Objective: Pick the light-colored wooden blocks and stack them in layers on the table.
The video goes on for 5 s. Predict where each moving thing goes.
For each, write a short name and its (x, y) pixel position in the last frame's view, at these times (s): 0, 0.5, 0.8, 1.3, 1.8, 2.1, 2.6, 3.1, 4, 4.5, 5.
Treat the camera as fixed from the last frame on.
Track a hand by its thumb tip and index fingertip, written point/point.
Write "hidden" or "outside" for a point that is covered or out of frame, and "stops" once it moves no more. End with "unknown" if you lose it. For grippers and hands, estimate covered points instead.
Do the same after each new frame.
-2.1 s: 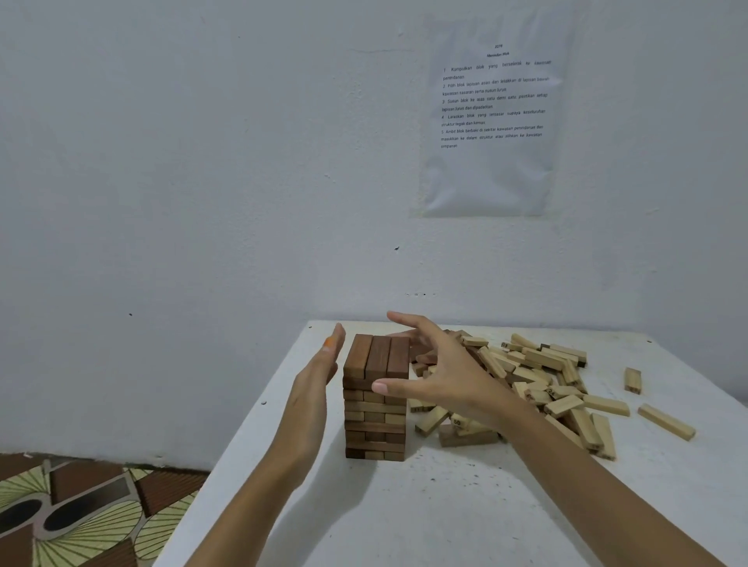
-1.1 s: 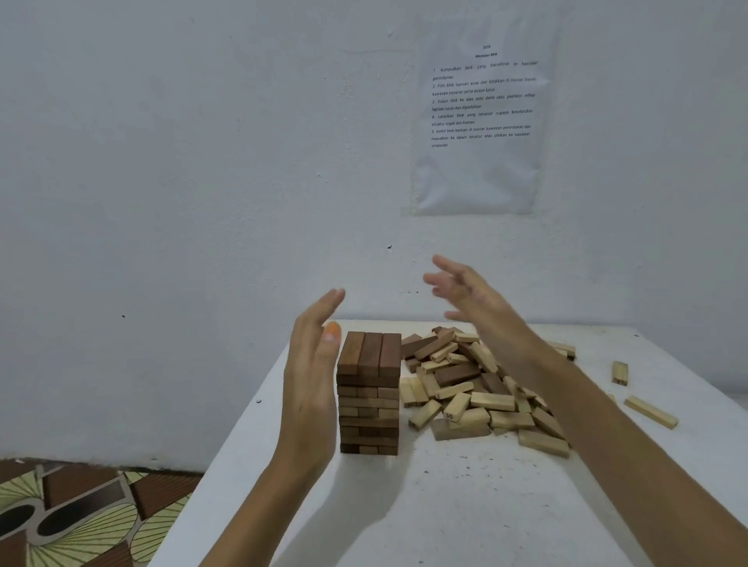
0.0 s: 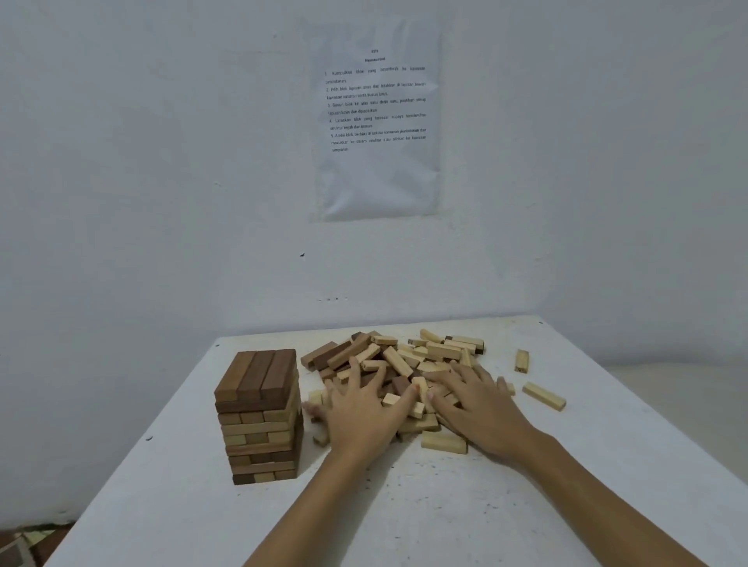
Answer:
medium brown wooden block: hidden (349, 360) (349, 360) (342, 345) (336, 330) (314, 331) (314, 337) (315, 345) (370, 398) (365, 504) (372, 549)
tan wooden block: hidden hidden hidden hidden hidden (355, 364) (385, 324) (392, 334) (411, 359) (410, 481) (408, 514)
brown wooden block: hidden hidden hidden hidden hidden hidden hidden (355, 348) (439, 388) (440, 487) (444, 511)
pile of loose wooden blocks: (409, 380) (440, 381) (447, 380) (449, 388) (455, 385) stops
left hand: (415, 384)/(385, 362) (459, 386)/(430, 366) (454, 377)/(438, 359) (367, 355)/(361, 328) (341, 324)/(336, 322) (310, 330)/(319, 327) (303, 332)/(324, 333) (326, 341)/(328, 337) (377, 361)/(382, 389) (387, 459)/(371, 451) (395, 494)/(378, 488)
right hand: (429, 390)/(421, 370) (473, 379)/(465, 371) (479, 369)/(467, 366) (429, 336)/(415, 333) (381, 351)/(373, 342) (349, 373)/(350, 354) (381, 306)/(372, 311) (358, 352)/(353, 336) (405, 347)/(398, 361) (395, 453)/(399, 436) (388, 490)/(398, 467)

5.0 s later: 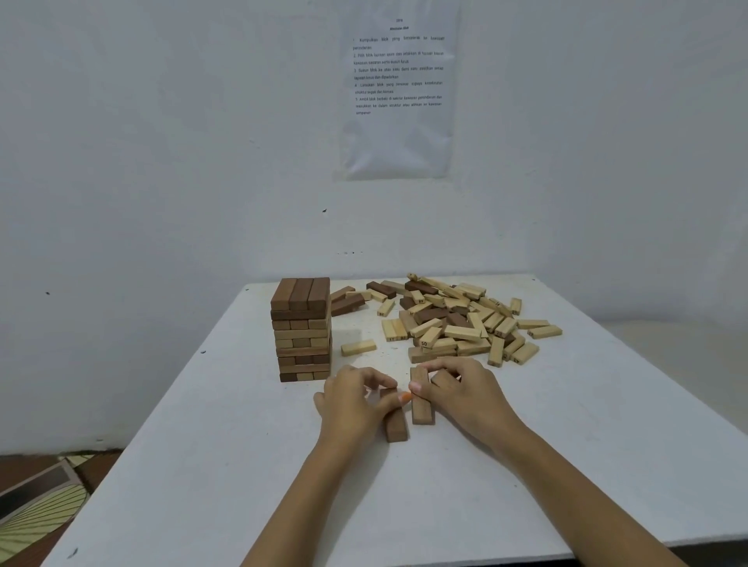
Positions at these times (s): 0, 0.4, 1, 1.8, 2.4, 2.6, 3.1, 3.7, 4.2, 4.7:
medium brown wooden block: (395, 417) (398, 415) (405, 410) (419, 424) stops
brown wooden block: (450, 395) (453, 399) (442, 406) (414, 392) stops
left hand: (412, 384)/(398, 381) (389, 380)/(389, 372) (382, 387)/(393, 372) (400, 400)/(383, 367) (424, 432)/(381, 373) (417, 426)/(380, 373) (408, 421)/(381, 372) (410, 426)/(376, 375) (419, 453)/(380, 357) (412, 438)/(391, 349)
right hand: (407, 380)/(414, 367) (442, 369)/(420, 359) (429, 374)/(431, 370) (428, 426)/(404, 354) (431, 432)/(441, 374) (449, 438)/(442, 376) (442, 422)/(461, 433) (450, 436)/(445, 374) (433, 444)/(437, 366) (432, 438)/(420, 372)

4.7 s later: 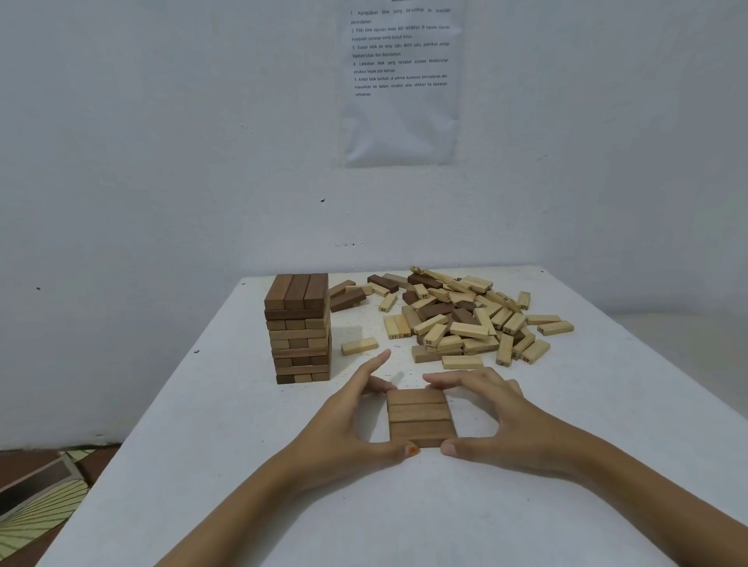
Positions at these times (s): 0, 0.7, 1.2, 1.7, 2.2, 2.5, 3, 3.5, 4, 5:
medium brown wooden block: (422, 433) (392, 349) (308, 285) (292, 281) (295, 289) (294, 288) (293, 290) (298, 289) (296, 288) (290, 291)
tan wooden block: (418, 413) (385, 330) (307, 268) (293, 268) (296, 275) stops
brown wooden block: (416, 396) (380, 317) (308, 256) (296, 259) (299, 268) stops
left hand: (416, 447)/(394, 350) (382, 372)/(353, 281) (296, 300)/(269, 222) (283, 292)/(262, 232) (287, 304)/(266, 246) (285, 300)/(268, 246) (254, 270)/(269, 255) (263, 277)/(273, 255) (261, 281)/(275, 256) (375, 251)/(386, 230)
right hand: (438, 447)/(424, 376) (412, 367)/(394, 305) (322, 297)/(325, 253) (306, 291)/(312, 258) (307, 297)/(314, 262) (304, 300)/(312, 256) (296, 303)/(333, 253) (307, 295)/(328, 257) (309, 290)/(327, 255) (439, 219)/(423, 210)

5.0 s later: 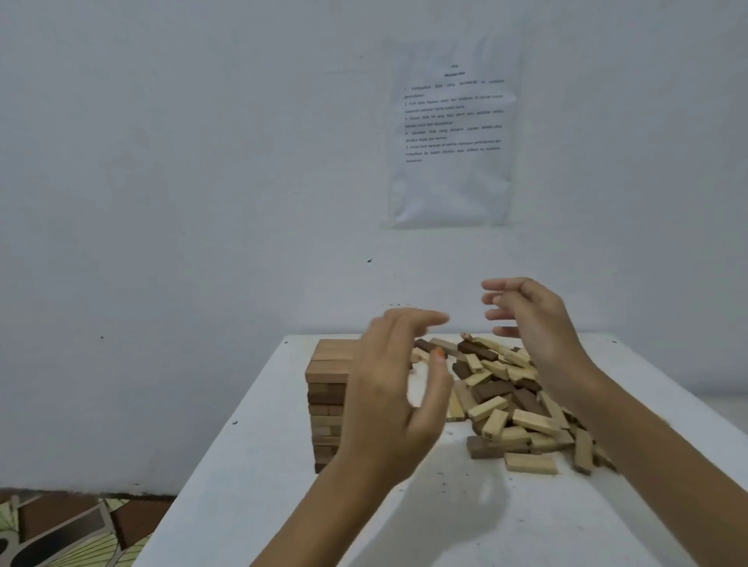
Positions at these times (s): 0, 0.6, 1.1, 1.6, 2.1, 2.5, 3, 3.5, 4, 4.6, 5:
dark brown wooden block: hidden hidden (385, 365) (377, 355) (381, 360) (401, 355) (429, 365) (434, 442) (440, 494) (445, 510) (446, 516)
light brown wooden block: hidden hidden (390, 349) (390, 349) (393, 348) (433, 330) (490, 365) (488, 453) (486, 503) (482, 524) (482, 524)
dark reddish-brown wooden block: (427, 347) (427, 347) (419, 344) (420, 321) (438, 321) (456, 320) (506, 376) (519, 447) (510, 478) (539, 505) (521, 526)
left hand: (435, 349)/(446, 323) (430, 354)/(427, 334) (409, 388)/(407, 362) (378, 349)/(375, 344) (365, 352)/(382, 346) (410, 350)/(406, 350) (439, 357)/(445, 366) (431, 411)/(434, 419) (447, 451)/(443, 452) (454, 462)/(450, 469) (441, 466)/(446, 463)
right hand: (500, 296)/(481, 286) (458, 332)/(447, 332) (411, 342)/(425, 343) (412, 321)/(407, 319) (387, 348)/(380, 345) (429, 315)/(430, 325) (482, 326)/(466, 342) (474, 409)/(473, 421) (464, 455)/(470, 458) (523, 444)/(488, 446) (489, 473)/(487, 470)

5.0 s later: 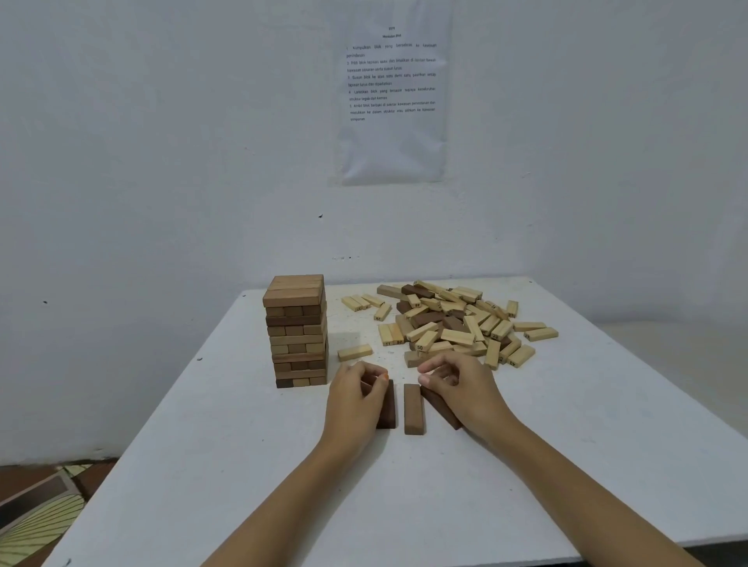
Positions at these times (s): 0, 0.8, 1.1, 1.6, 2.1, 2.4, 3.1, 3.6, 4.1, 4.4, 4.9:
dark brown wooden block: (386, 406) (393, 411) (392, 408) (389, 403) (386, 401) (386, 400) (388, 399) (388, 401) (390, 404) (384, 388) (333, 306)
light brown wooden block: (414, 409) (412, 409) (411, 408) (406, 402) (404, 400) (404, 400) (406, 400) (406, 401) (408, 404) (404, 387) (355, 305)
dark reddish-brown wooden block: (442, 406) (431, 410) (430, 408) (426, 403) (423, 400) (422, 398) (425, 399) (424, 401) (427, 404) (423, 386) (376, 304)
left hand: (382, 369)/(386, 369) (385, 396)/(395, 372) (387, 393)/(390, 368) (386, 387)/(387, 374) (377, 394)/(379, 379) (392, 427)/(379, 364) (402, 424)/(391, 362) (404, 427)/(391, 358) (403, 434)/(392, 360) (395, 418)/(385, 343) (349, 336)/(334, 253)
right hand: (419, 371)/(418, 370) (440, 385)/(427, 377) (437, 389)/(424, 376) (434, 391)/(421, 375) (433, 393)/(422, 374) (417, 423)/(413, 366) (415, 427)/(404, 370) (413, 429)/(403, 374) (413, 432)/(404, 371) (411, 420)/(404, 356) (362, 335)/(357, 274)

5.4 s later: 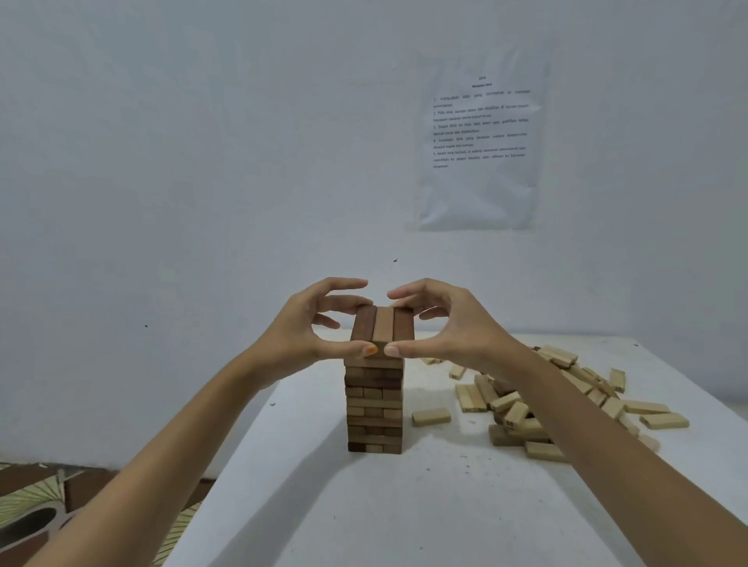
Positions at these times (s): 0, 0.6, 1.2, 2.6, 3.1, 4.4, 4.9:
light brown wooden block: (383, 326) (374, 336) stops
dark reddish-brown wooden block: (403, 326) (393, 336) stops
dark brown wooden block: hidden hidden hidden hidden (522, 382) (478, 330) (458, 330)
dark brown wooden block: hidden hidden hidden hidden (553, 397) (560, 338) (503, 342)
left hand: (374, 349)/(368, 283) (363, 355)/(362, 302) (363, 356)/(363, 302) (520, 303)/(524, 283) (515, 364)/(526, 356) (483, 331)/(480, 321) (456, 321)/(467, 323)
right hand: (386, 350)/(389, 297) (375, 357)/(376, 311) (370, 359)/(376, 304) (522, 303)/(509, 284) (567, 374)/(558, 376) (545, 344)/(546, 335) (488, 348)/(512, 353)

